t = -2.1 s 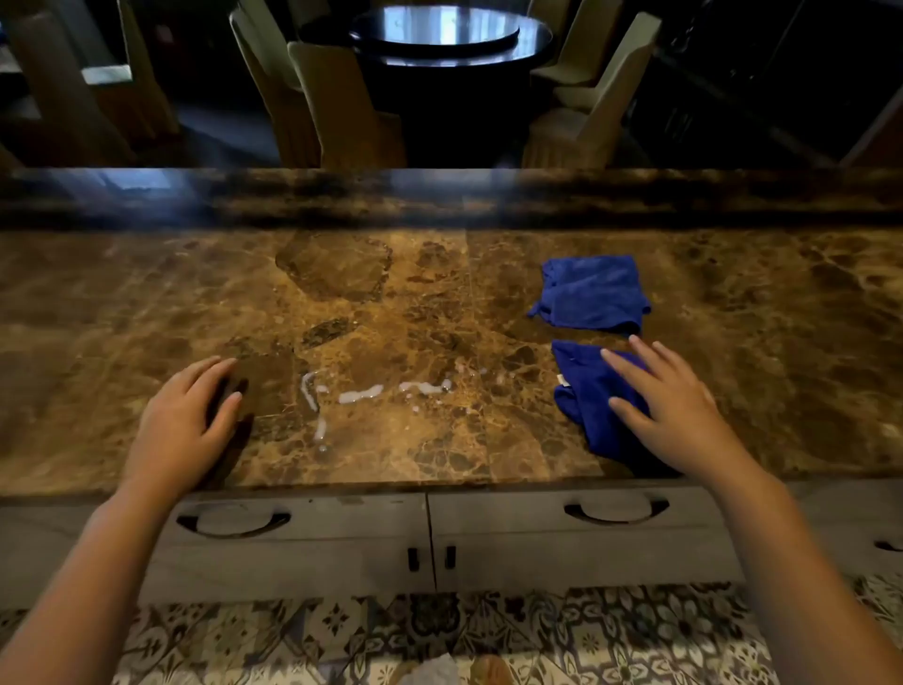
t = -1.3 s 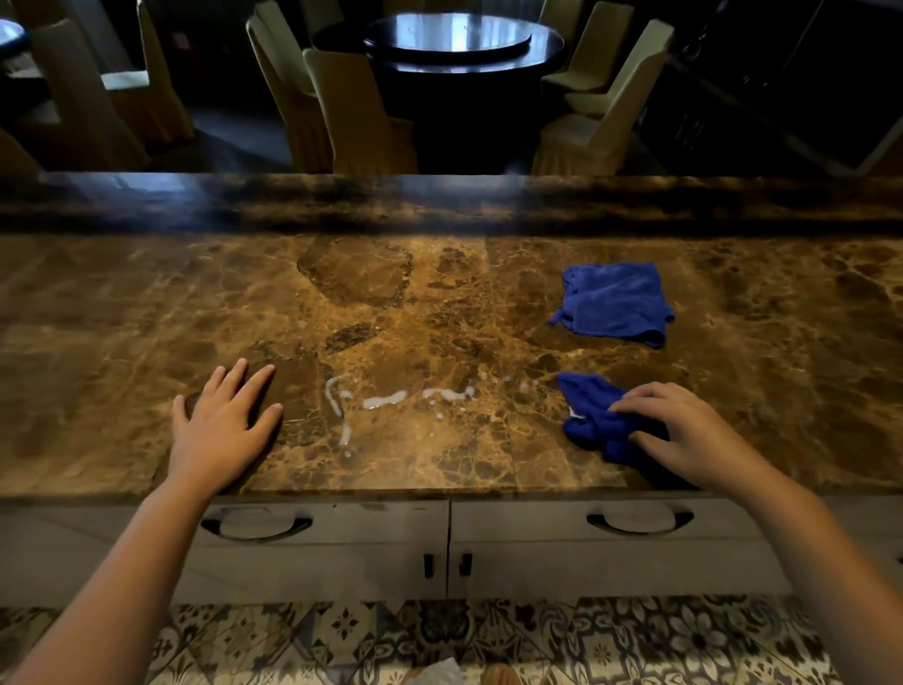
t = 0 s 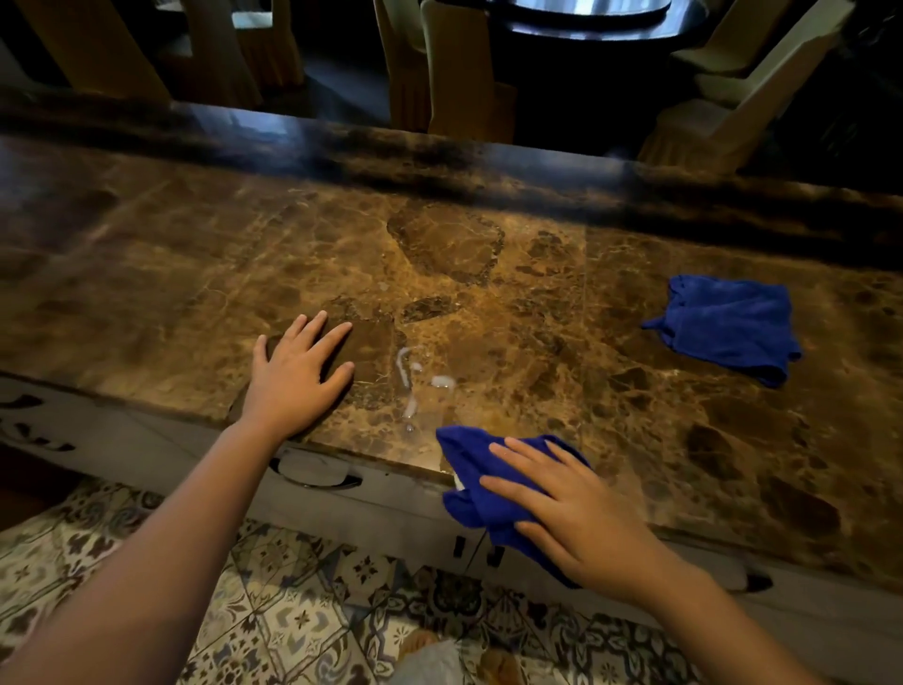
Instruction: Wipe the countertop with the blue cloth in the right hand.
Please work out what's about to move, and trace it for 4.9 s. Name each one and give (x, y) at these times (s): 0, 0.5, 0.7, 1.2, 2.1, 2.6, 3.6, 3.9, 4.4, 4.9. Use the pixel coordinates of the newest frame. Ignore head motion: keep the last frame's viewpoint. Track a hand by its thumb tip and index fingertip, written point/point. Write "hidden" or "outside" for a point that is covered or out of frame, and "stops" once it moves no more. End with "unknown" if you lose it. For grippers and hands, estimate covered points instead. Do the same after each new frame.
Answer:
dark blue cloth with white tag: (508, 491) (499, 308) (419, 337) (451, 476) (508, 465) (654, 467) (759, 483) (784, 487) (796, 486) (796, 483)
left hand: (351, 358)/(348, 318) (348, 354)/(348, 316) (345, 358)/(347, 320) (345, 357)/(349, 319) (347, 356)/(352, 319) (409, 347)/(399, 307) (691, 482)/(683, 422) (695, 482)/(686, 422) (699, 483)/(692, 422) (750, 336)/(764, 293)
right hand: (511, 514)/(481, 470) (464, 309)/(476, 282) (392, 348)/(382, 318) (452, 502)/(426, 477) (511, 481)/(488, 438) (671, 491)/(656, 434) (778, 502)/(746, 451) (802, 551)/(766, 454) (777, 529)/(774, 440) (777, 523)/(769, 437)

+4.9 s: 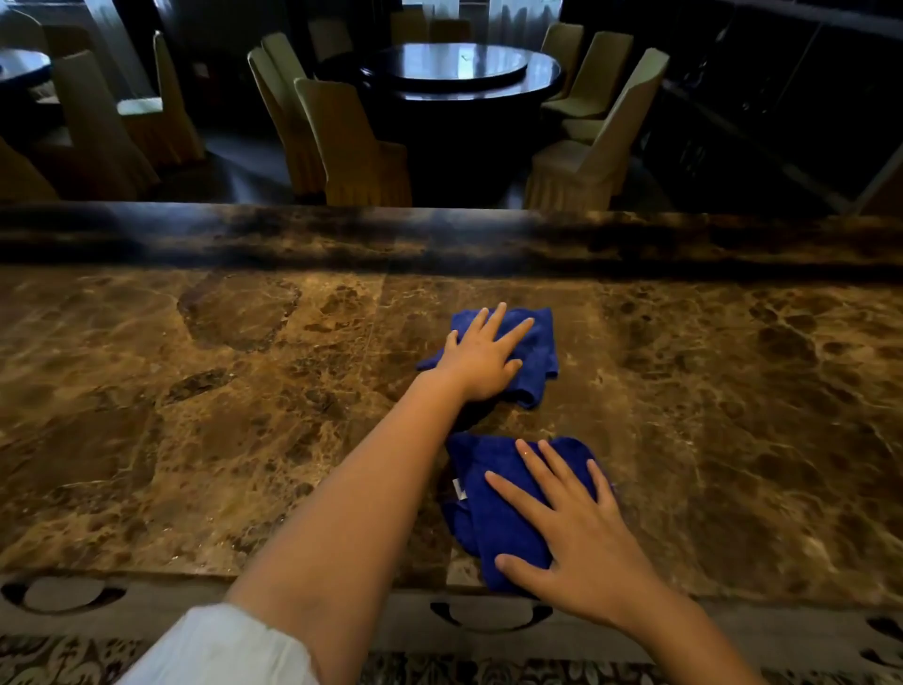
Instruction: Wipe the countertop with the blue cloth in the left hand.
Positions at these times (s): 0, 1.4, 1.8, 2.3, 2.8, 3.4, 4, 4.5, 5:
dark blue cloth with white tag: (525, 506) (552, 509) stops
lighter blue cloth with loop: (501, 353) (372, 401) (379, 445) (361, 560) (402, 441) (253, 388) (98, 409) (61, 471) (141, 436)
left hand: (517, 361)/(524, 318) (396, 385)/(394, 345) (412, 440)/(421, 397) (388, 578)/(412, 527) (439, 433)/(438, 386) (274, 378)/(287, 342) (123, 395)/(139, 357) (77, 454)/(113, 409) (155, 424)/(180, 388)
right hand: (496, 554)/(489, 465) (463, 483)/(467, 432) (466, 487)/(465, 435) (473, 483)/(467, 435) (468, 482)/(468, 431) (342, 441)/(360, 390) (355, 447)/(369, 407) stops

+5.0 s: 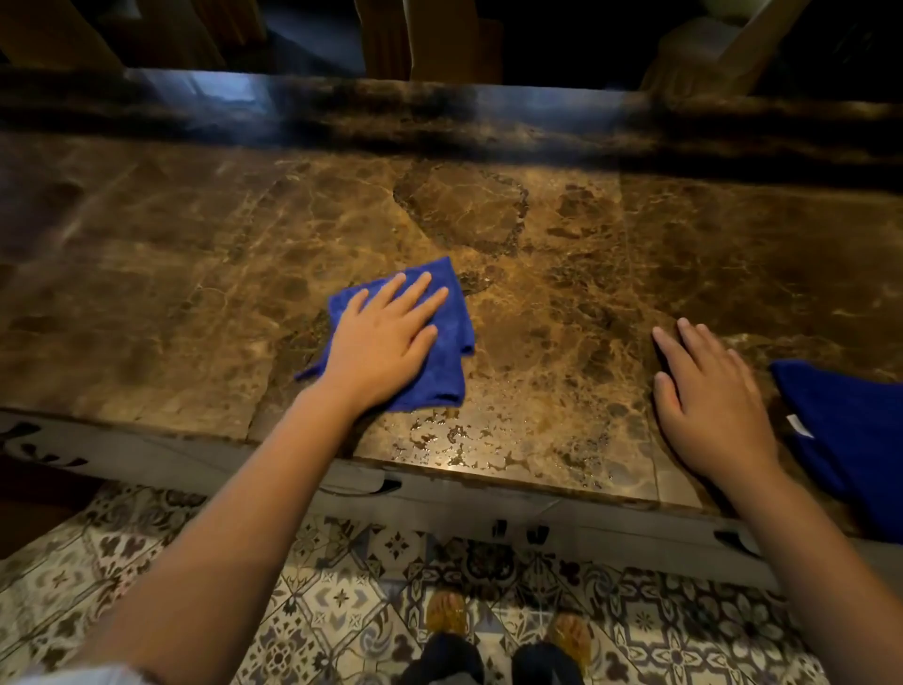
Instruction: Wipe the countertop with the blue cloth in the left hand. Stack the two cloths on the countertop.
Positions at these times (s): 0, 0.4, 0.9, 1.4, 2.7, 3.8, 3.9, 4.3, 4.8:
lighter blue cloth with loop: (399, 336) (391, 416) (436, 276) (542, 414) (598, 440) (801, 279) (817, 285) (816, 302) (832, 298)
left hand: (432, 325)/(441, 289) (420, 425)/(433, 374) (474, 267)/(472, 230) (593, 420)/(610, 371) (627, 468)/(642, 413) (827, 256)/(833, 227) (848, 265)/(855, 239) (810, 318)/(847, 274) (836, 339)/(864, 297)
right hand: (656, 371)/(659, 327) (660, 369)/(663, 327) (659, 370)/(660, 324) (668, 373)/(662, 324) (722, 361)/(719, 308) (839, 440)/(841, 377) (838, 439)/(846, 374) (836, 450)/(819, 387) (833, 459)/(818, 405)

